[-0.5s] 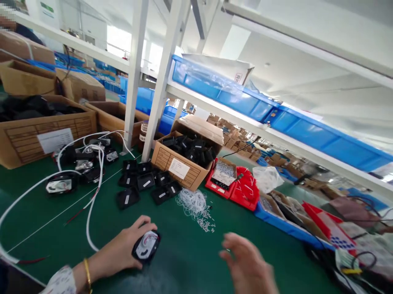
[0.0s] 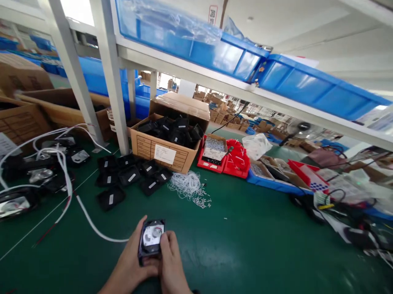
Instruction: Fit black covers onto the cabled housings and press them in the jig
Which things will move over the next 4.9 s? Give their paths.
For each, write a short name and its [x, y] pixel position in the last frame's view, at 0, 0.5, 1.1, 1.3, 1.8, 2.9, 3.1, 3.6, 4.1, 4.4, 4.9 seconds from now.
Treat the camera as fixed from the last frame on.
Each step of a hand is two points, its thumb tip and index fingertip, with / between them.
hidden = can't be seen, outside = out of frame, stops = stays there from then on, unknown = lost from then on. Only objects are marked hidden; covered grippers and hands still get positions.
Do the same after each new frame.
black lamp housing with white cable: [152, 238] [152, 227] [152, 226] [152, 228] [152, 226] [180, 236] stops
thin white gasket ring: hidden [193, 192] [205, 169] [204, 174] [212, 176] [219, 245] [220, 214] [173, 253] [179, 232] stops
left hand: [153, 255]/[145, 219] [155, 237]/[146, 216] [154, 234]/[146, 215] [154, 235]/[147, 215] [155, 234]/[147, 214] [181, 253]/[179, 219] [179, 257]/[177, 219] [180, 260]/[177, 219] [177, 254]/[177, 215] [176, 255]/[173, 211] [176, 255]/[172, 212]
right hand: [166, 231]/[158, 235] [196, 188]/[196, 189] [208, 163]/[209, 165] [208, 170]/[208, 171] [218, 168]/[218, 172] [224, 230]/[224, 234] [227, 226]/[230, 232] [181, 234]/[182, 236] [186, 219]/[187, 222] [183, 218]/[181, 219] [177, 214]/[176, 220]

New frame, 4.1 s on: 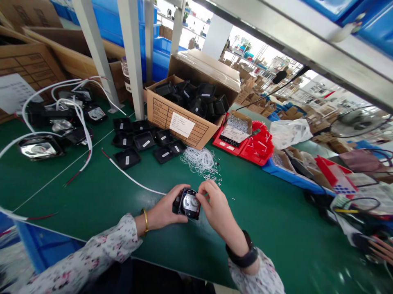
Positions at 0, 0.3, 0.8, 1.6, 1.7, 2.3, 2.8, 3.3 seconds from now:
left hand: [187, 221]/[189, 187] [185, 221]/[186, 183] [185, 222]/[185, 184] [185, 217]/[189, 194] [183, 217]/[189, 194] [186, 223]/[185, 188] [186, 223]/[188, 195] [184, 222]/[186, 200]
right hand: [200, 194]/[200, 197] [196, 192]/[193, 192] [190, 187]/[189, 192] [192, 219]/[191, 220] [191, 218]/[188, 219] [204, 196]/[199, 193] [190, 190]/[190, 194] [202, 195]/[198, 198]

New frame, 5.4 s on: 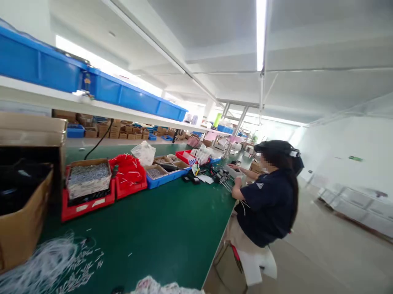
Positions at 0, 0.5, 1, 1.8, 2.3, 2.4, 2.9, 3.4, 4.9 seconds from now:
black square cover: outside outside outside outside outside outside outside [58, 255] outside

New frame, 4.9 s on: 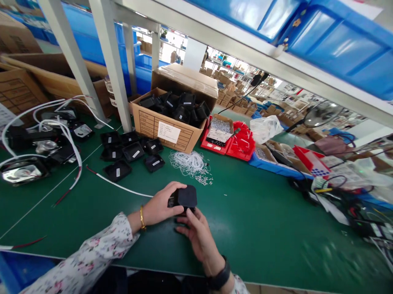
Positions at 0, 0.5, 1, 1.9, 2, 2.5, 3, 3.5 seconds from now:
black lamp housing with white cable: [184, 202] [175, 214] [176, 216] [175, 215] stops
black square cover: [187, 196] [175, 209] [174, 216] [173, 216] [173, 216] [173, 217] [173, 216] [173, 214]
left hand: [185, 208]/[189, 189] [177, 216]/[179, 204] [175, 232]/[177, 205] [172, 225]/[175, 202] [172, 225]/[175, 202] [171, 226]/[175, 202] [172, 224]/[175, 202] [170, 221]/[175, 201]
right hand: [191, 209]/[186, 207] [173, 229]/[179, 208] [175, 231]/[181, 208] [178, 226]/[179, 206] [177, 226]/[179, 205] stops

